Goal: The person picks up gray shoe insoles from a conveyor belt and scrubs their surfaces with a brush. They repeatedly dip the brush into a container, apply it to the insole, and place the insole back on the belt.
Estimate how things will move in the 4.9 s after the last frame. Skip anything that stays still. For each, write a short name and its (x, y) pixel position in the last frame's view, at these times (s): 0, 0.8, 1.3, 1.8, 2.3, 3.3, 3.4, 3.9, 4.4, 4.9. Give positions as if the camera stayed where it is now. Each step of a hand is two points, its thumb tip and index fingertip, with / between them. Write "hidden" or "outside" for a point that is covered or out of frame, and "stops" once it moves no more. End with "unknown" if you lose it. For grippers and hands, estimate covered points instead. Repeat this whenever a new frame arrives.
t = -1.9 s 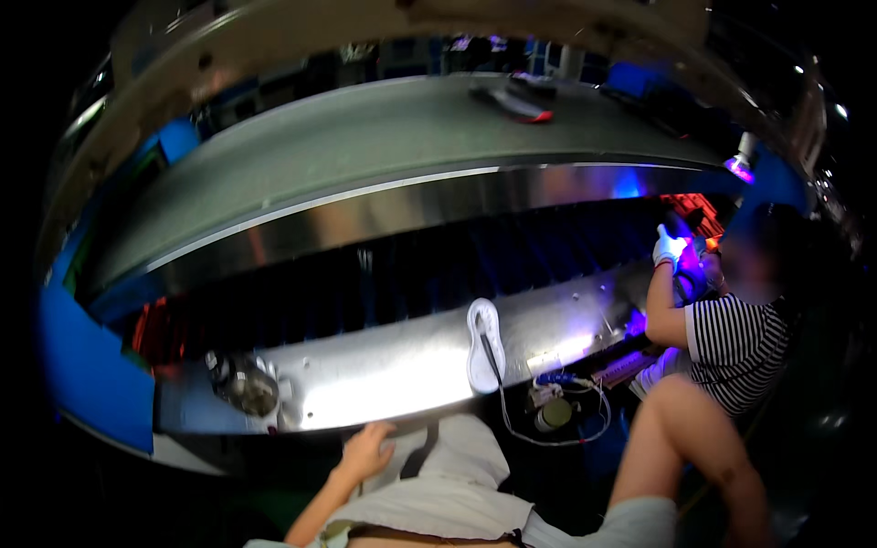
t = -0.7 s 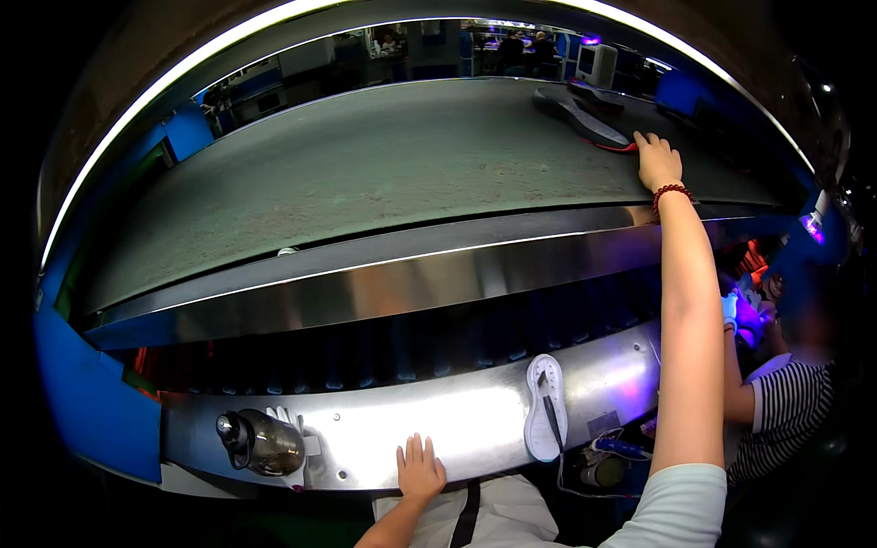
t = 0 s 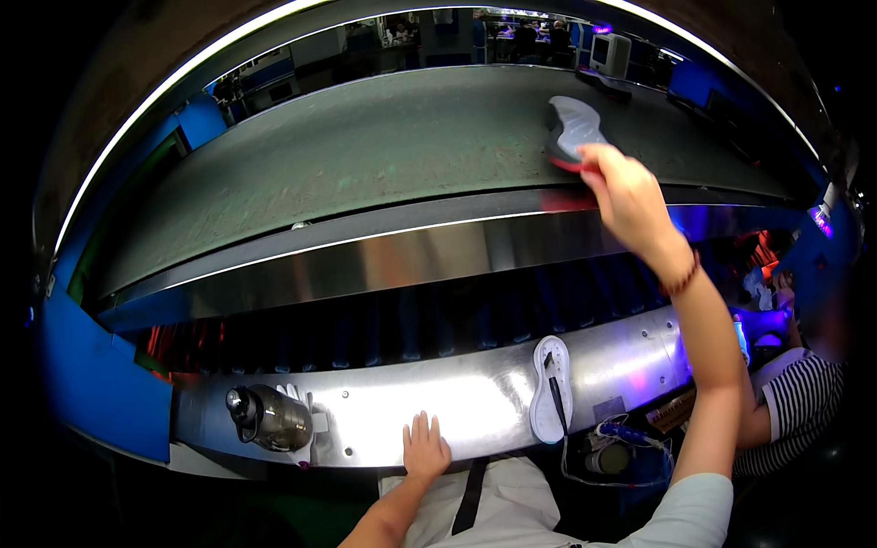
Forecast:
gray shoe sole with black rim and red toe: (577, 133) (448, 451) (391, 460) (413, 469) (400, 439) (478, 448) (478, 444) (448, 447) (439, 444) (410, 428)
black-handled brush with hose: (555, 392) (555, 392) (553, 397) (578, 379) (568, 404) (511, 389) (492, 403) (502, 432) (496, 463) (517, 461)
left hand: (442, 442)/(434, 418) (414, 432)/(439, 427) (371, 454)/(390, 437) (382, 457)/(405, 441) (343, 418)/(388, 398) (413, 416)/(480, 394) (415, 413)/(475, 391) (374, 417)/(434, 388) (360, 421)/(430, 384) (324, 416)/(394, 359)
right hand: (592, 180)/(593, 165) (477, 523)/(478, 504) (566, 442)/(551, 448) (580, 375)/(571, 370) (569, 406)/(563, 392) (494, 393)/(490, 380) (480, 410)/(476, 395) (490, 444)/(481, 426) (488, 471)/(475, 457) (511, 475)/(498, 464)

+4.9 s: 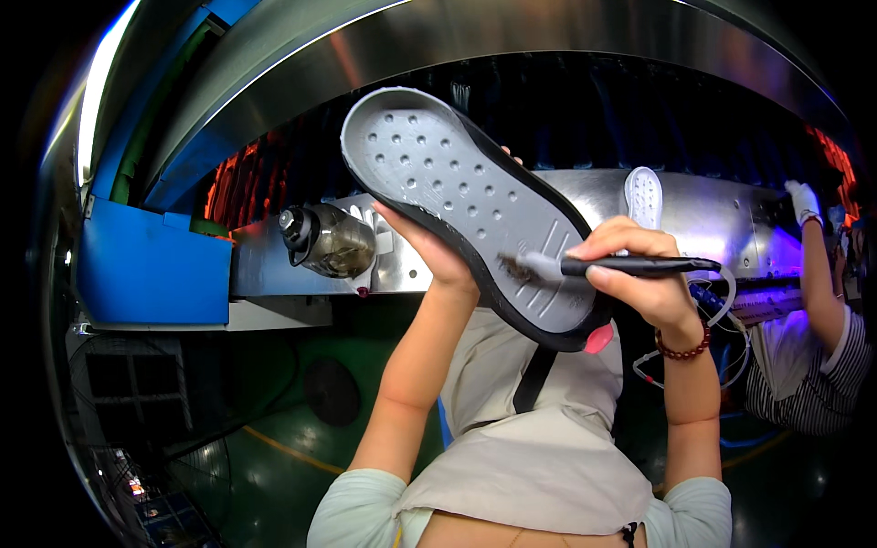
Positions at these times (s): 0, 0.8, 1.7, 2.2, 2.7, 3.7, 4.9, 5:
gray shoe sole with black rim and red toe: (476, 219) (447, 191) (486, 126) (524, 128) (563, 152) (564, 250) (533, 245) (530, 235)
black-handled brush with hose: (603, 266) (615, 314) (573, 278) (585, 272) (587, 328) (640, 285) (580, 192) (545, 240)
left hand: (374, 203)/(463, 137) (331, 187)/(423, 117) (408, 207)/(477, 160) (409, 190)/(464, 157) (447, 181)/(512, 159) (493, 222)/(530, 238) (469, 208)/(545, 203) (469, 204)/(534, 195)
right hand: (590, 291)/(578, 272) (612, 329)/(598, 307) (564, 307)/(561, 274) (572, 298)/(560, 274) (582, 335)/(569, 313) (630, 315)/(613, 304) (563, 200)/(563, 184) (532, 238)/(530, 220)

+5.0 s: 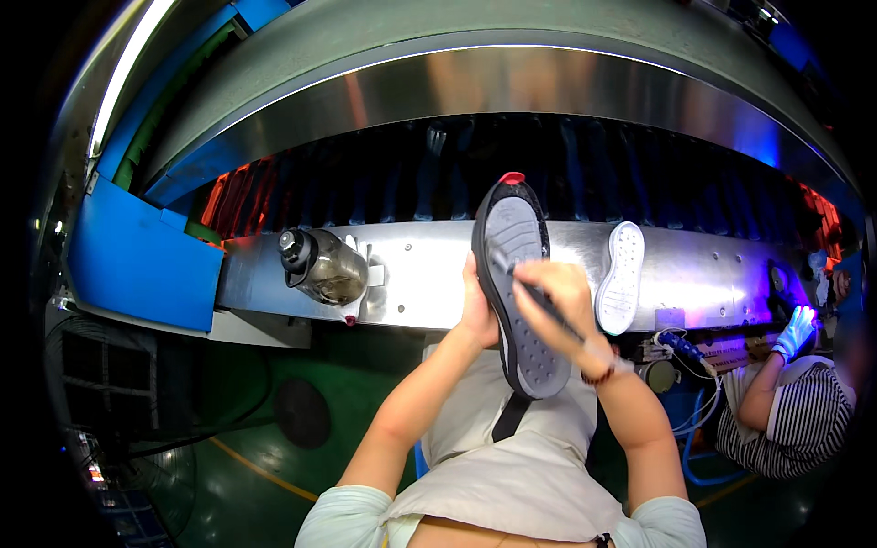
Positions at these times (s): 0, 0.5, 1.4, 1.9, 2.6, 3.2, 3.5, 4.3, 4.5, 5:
gray shoe sole with black rim and red toe: (521, 288) (526, 288) (452, 221) (464, 218) (553, 303) (531, 328) (520, 318) (503, 316) (534, 298) (503, 270)
black-handled brush with hose: (537, 295) (559, 301) (576, 358) (588, 329) (603, 373) (619, 359) (625, 337) (647, 335) (589, 309) (634, 352)
left hand: (466, 254)/(528, 250) (449, 249)/(529, 238) (363, 216)/(457, 168) (365, 200)/(453, 160) (522, 283)/(544, 293) (505, 300)/(514, 311) (454, 297)/(473, 300) (420, 314)/(455, 308) (464, 296)/(498, 300) (400, 280)/(450, 269)
right hand: (524, 292)/(524, 275) (540, 310)/(537, 288) (564, 376)/(555, 359) (589, 344)/(580, 321) (589, 396)/(573, 384) (601, 374)/(588, 362) (614, 351)/(609, 338) (639, 353)/(625, 327) (585, 318)/(573, 302) (646, 362)/(632, 342)

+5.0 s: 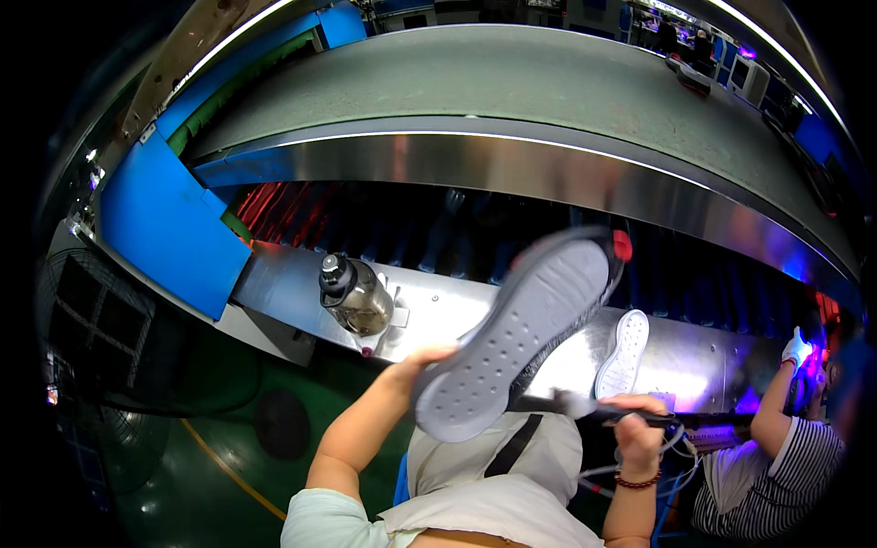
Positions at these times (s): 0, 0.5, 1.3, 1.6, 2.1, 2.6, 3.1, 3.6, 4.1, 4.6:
gray shoe sole with black rim and red toe: (523, 333) (327, 87) (327, 87) (327, 87) (319, 87) (322, 80) (331, 69) (350, 85) (374, 84) (416, 78)
black-handled brush with hose: (617, 412) (637, 390) (626, 388) (629, 388) (634, 395) (627, 388) (627, 393) (629, 393) (630, 397) (636, 398)
left hand: (435, 324)/(476, 324) (308, 114)/(346, 104) (370, 127)/(375, 124) (365, 120)/(369, 122) (312, 113)/(259, 121) (319, 108)/(274, 95) (319, 108)/(290, 76) (341, 103)/(296, 94) (361, 102)/(311, 89) (396, 93)/(346, 76)
right hand: (625, 420)/(616, 404) (652, 395)/(646, 383) (639, 389)/(632, 380) (641, 389)/(633, 380) (645, 397)/(640, 388) (639, 387)/(635, 379) (638, 394)/(633, 386) (641, 395)/(635, 386) (643, 401)/(637, 390) (648, 403)/(644, 392)

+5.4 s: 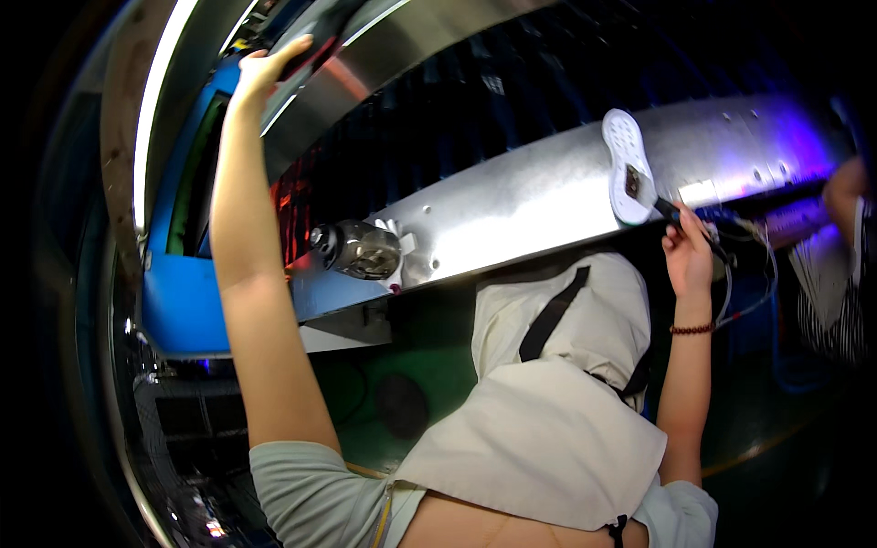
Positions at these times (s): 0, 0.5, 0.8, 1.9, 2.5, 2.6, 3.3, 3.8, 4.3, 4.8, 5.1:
gray shoe sole with black rim and red toe: (318, 34) (334, 22) (339, 14) (311, 33) stops
black-handled brush with hose: (667, 210) (660, 213) (667, 214) (615, 168) (617, 158) (616, 161) (679, 168) (640, 164) (541, 132) (525, 225) (548, 165)
gray shoe sole with black rim and red toe: outside outside outside outside outside outside (427, 44) (494, 204) (511, 207) (494, 198) (509, 212)
left hand: (305, 43)/(263, 56) (317, 46)/(273, 57) (324, 40)/(276, 52) outside outside outside (429, 154)/(445, 102) (450, 193)/(516, 173) (459, 200)/(539, 173) (447, 196)/(514, 175) (457, 202)/(530, 185)
right hand: (685, 215)/(676, 202) (675, 214)/(667, 205) (678, 215)/(672, 206) (614, 166)/(610, 159) (611, 154)/(608, 149) (607, 159)/(605, 152) (675, 166)/(678, 155) (649, 166)/(640, 149) (530, 132)/(529, 124) (521, 229)/(514, 214) (536, 177)/(529, 166)

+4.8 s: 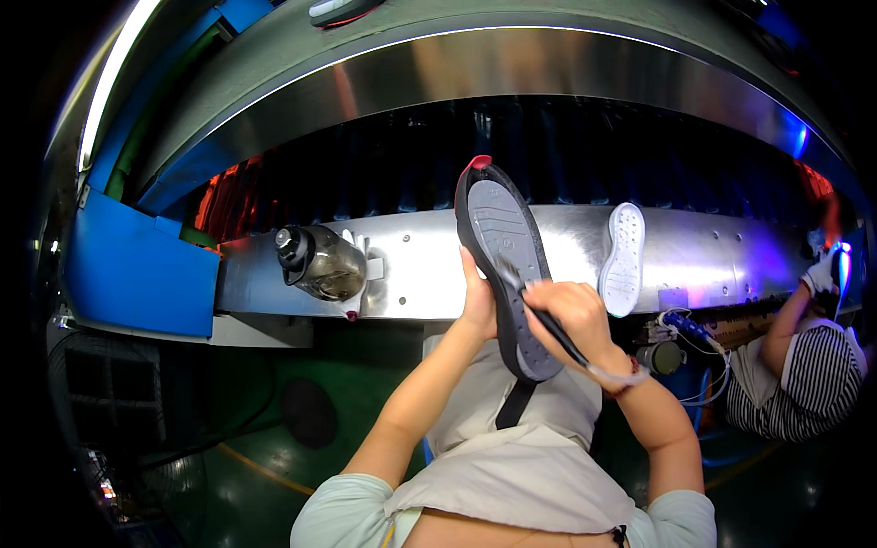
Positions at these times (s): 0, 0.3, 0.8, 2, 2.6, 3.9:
black-handled brush with hose: (541, 312) (595, 273) (588, 283) (605, 333) (596, 322) (641, 338)
gray shoe sole with black rim and red toe: (508, 269) (525, 292) (539, 282) (466, 210) (575, 221) (526, 290)
left hand: (456, 248)/(526, 244) (469, 261)/(543, 263) (471, 248)/(552, 248) (378, 199)/(487, 152) (502, 241)/(546, 243) (414, 221)/(454, 236)
right hand: (535, 315)/(535, 300) (581, 282)/(575, 266) (573, 293)/(567, 275) (602, 350)/(594, 333) (586, 339)/(578, 323) (630, 361)/(625, 343)

